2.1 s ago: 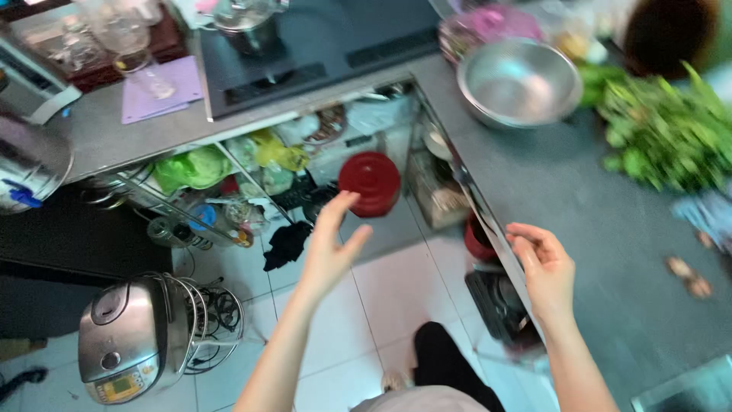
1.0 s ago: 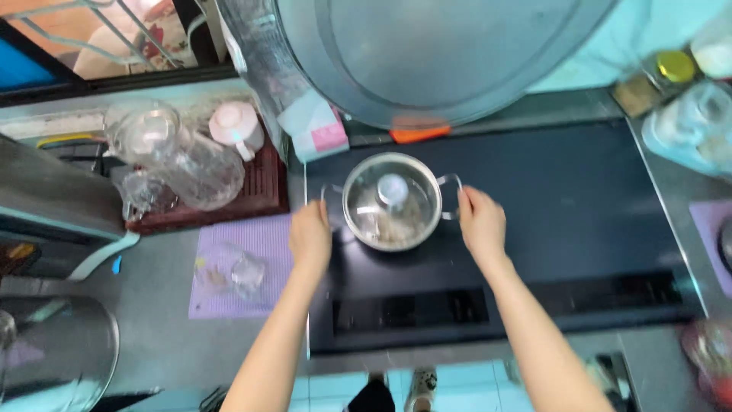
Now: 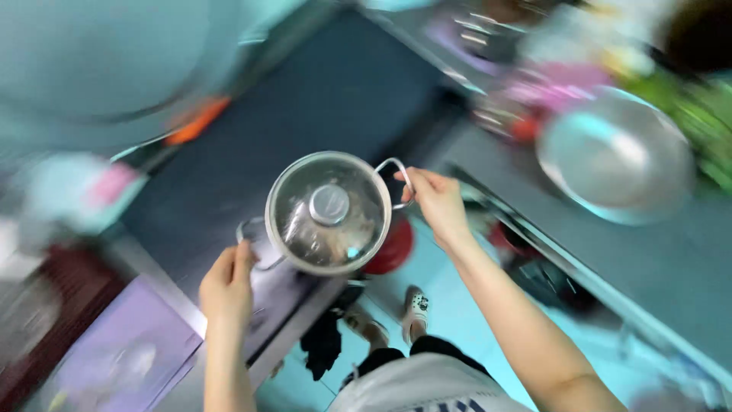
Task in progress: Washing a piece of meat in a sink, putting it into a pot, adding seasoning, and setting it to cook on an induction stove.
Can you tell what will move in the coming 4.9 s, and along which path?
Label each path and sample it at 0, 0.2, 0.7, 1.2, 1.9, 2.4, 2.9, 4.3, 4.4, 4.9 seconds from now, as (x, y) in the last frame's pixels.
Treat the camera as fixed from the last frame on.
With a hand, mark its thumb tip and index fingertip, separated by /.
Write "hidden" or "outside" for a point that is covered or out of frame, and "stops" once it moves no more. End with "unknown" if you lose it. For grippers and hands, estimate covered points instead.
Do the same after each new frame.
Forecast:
small steel pot with two handles: (328, 217) (503, 285) outside outside outside outside outside outside outside outside
glass pot lid with steel knob: (328, 212) (485, 276) outside outside outside (696, 337) (685, 332) stops
pale piece of meat: (333, 241) (488, 309) outside outside outside outside outside outside outside outside
left hand: (246, 247)/(255, 261) (366, 269)/(365, 285) (680, 388)/(653, 380) outside (730, 367)/(714, 365) (640, 330)/(632, 326) outside outside outside outside
right hand: (411, 174)/(397, 181) (571, 268)/(544, 269) outside outside outside (694, 359)/(679, 346) outside outside outside outside

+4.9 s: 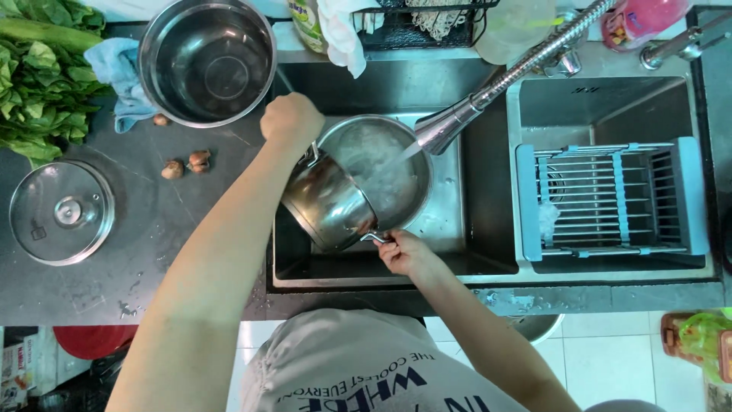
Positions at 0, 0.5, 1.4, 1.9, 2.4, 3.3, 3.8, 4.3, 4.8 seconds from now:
small steel pot with two handles: (328, 203) (331, 185) (376, 201) (368, 216) (367, 212) (357, 205) (364, 205) (353, 195) (355, 198)
pale piece of meat: (327, 191) (362, 149) stops
chrome spring faucet spout: (469, 109) (469, 109) (469, 109) (469, 109) (450, 101) (446, 111) stops
left hand: (317, 116)/(301, 115) (322, 87)/(315, 89) (314, 218)/(315, 219) (310, 234)/(309, 234) (310, 225)/(308, 233) stops
right hand: (384, 234)/(379, 240) (383, 227)/(377, 234) (443, 202)/(444, 197) (434, 218)/(435, 213) (406, 146)/(419, 123) (367, 171)/(359, 166) (350, 215)/(360, 231) (351, 216)/(357, 206) (367, 178)/(363, 182)

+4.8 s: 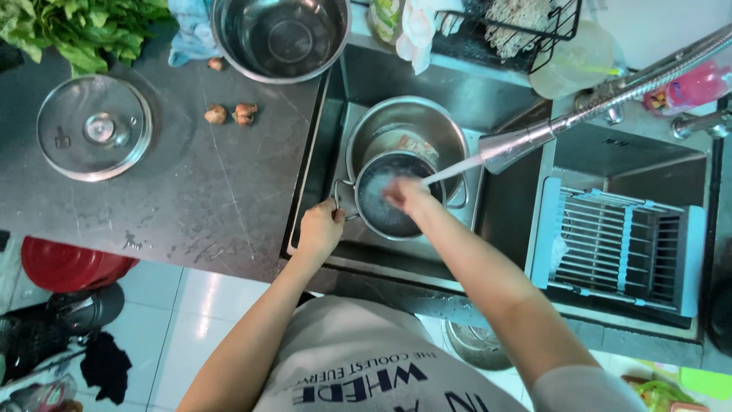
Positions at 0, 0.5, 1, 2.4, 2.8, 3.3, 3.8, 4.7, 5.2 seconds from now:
small steel pot with two handles: (398, 196) (400, 199) (400, 202) (401, 190) (406, 198) (400, 202) (401, 210) (405, 202) (406, 204)
left hand: (343, 210)/(337, 218) (344, 211)/(336, 215) (347, 209)/(341, 215) (347, 210)/(340, 218) (350, 212)/(343, 214) (338, 181)/(347, 197) (339, 185)/(343, 202) (343, 179)/(344, 191) (345, 178)/(347, 192)
right hand: (395, 179)/(390, 182) (409, 208)/(408, 210) (421, 242)/(433, 228) (377, 213)/(370, 178) (466, 190)/(468, 193) (400, 201)/(400, 196) (409, 149)/(395, 164) (391, 234)/(387, 225) (393, 232)/(399, 240)

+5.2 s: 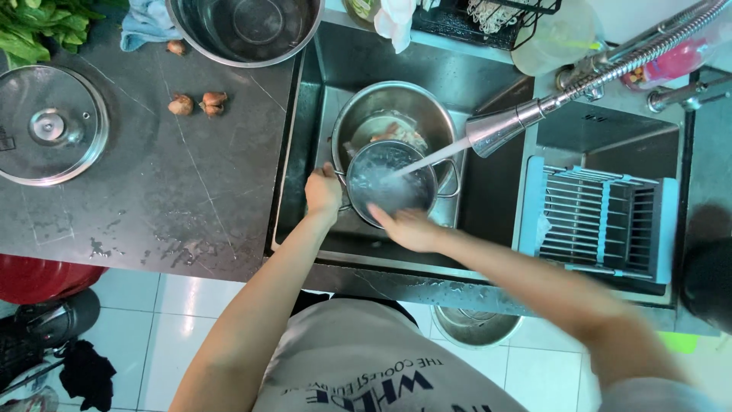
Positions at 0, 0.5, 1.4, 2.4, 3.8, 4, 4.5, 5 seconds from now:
small steel pot with two handles: (391, 184) (390, 184) (397, 181) (385, 178) (373, 186) (373, 187) (373, 177) (372, 171)
left hand: (327, 160)/(330, 174) (328, 161)/(330, 174) (334, 163)/(340, 179) (335, 153)/(346, 171) (336, 195)/(321, 176) (338, 191)/(323, 178) (338, 185)/(320, 170) (337, 182)/(323, 162)
right hand: (378, 215)/(385, 222) (407, 205)/(410, 183) (373, 199)/(383, 208) (399, 226)/(391, 216) (391, 236)/(389, 232) (380, 231)/(373, 214) (354, 199)/(365, 180) (362, 189)/(367, 168)

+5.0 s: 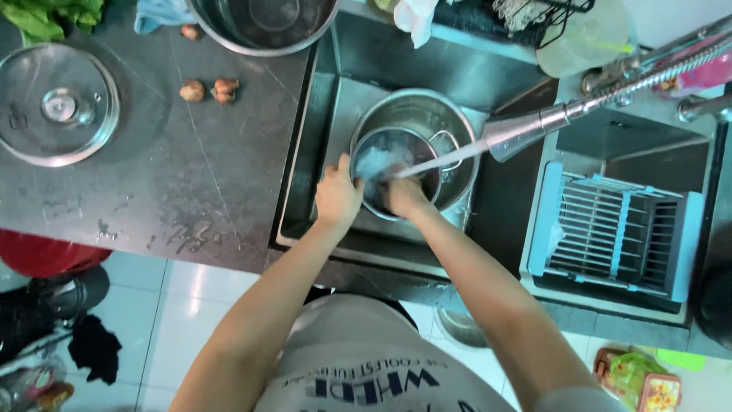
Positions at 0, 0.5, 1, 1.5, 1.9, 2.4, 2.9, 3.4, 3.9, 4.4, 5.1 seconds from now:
small steel pot with two handles: (395, 172) (398, 173) (403, 179) (396, 176) (384, 167) (380, 187) (427, 185) (425, 174) (397, 190) (210, 217) (150, 176)
left hand: (359, 181)/(346, 161) (362, 180)/(351, 164) (367, 185)/(363, 163) (365, 180)/(355, 157) (357, 181)/(344, 162) (344, 191)/(335, 172) (355, 169)/(355, 162) (169, 195)/(132, 178) (262, 193)/(223, 158) (304, 242)/(304, 224) (312, 175)/(327, 180)
right hand: (380, 189)/(386, 169) (374, 191)/(376, 165) (376, 211)/(377, 205) (398, 228)/(397, 205) (360, 215)/(363, 158) (377, 238)/(372, 217) (446, 177)/(441, 173) (486, 173)/(473, 172) (457, 171)/(433, 160) (215, 283)/(217, 267) (472, 170)/(456, 161)

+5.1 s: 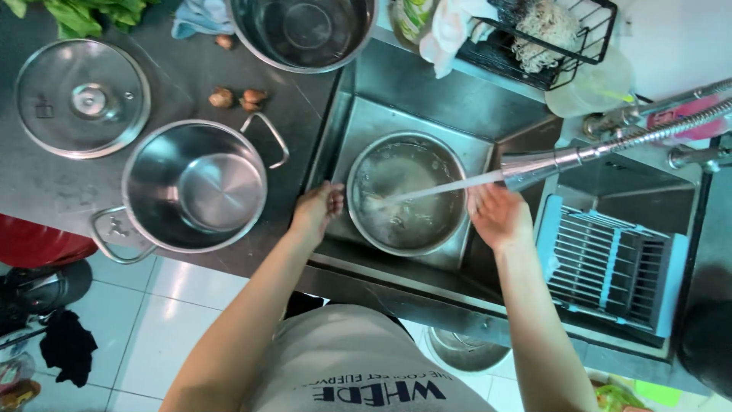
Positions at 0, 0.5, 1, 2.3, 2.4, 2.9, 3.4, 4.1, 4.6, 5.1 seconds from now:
pale piece of meat: (391, 211) (391, 211) (382, 208) (401, 189) (396, 181) (411, 168) (411, 192) (412, 187) (409, 184) (419, 160)
left hand: (329, 183)/(342, 189) (326, 175)/(347, 175) (344, 196)/(346, 194) (384, 165)/(388, 168) (370, 159)/(383, 166) (399, 159)/(386, 155) (394, 171)/(410, 173) (399, 171)/(414, 180) (394, 169)/(410, 178) (405, 158)/(407, 153)
right hand: (485, 189)/(469, 180) (422, 169)/(410, 166) (382, 190)/(376, 187) (413, 167)/(410, 161) (416, 161)/(408, 161) (437, 152)/(429, 157) (422, 161)/(418, 146) (418, 166)/(417, 157) (418, 165)/(415, 151) (429, 155)/(429, 151)

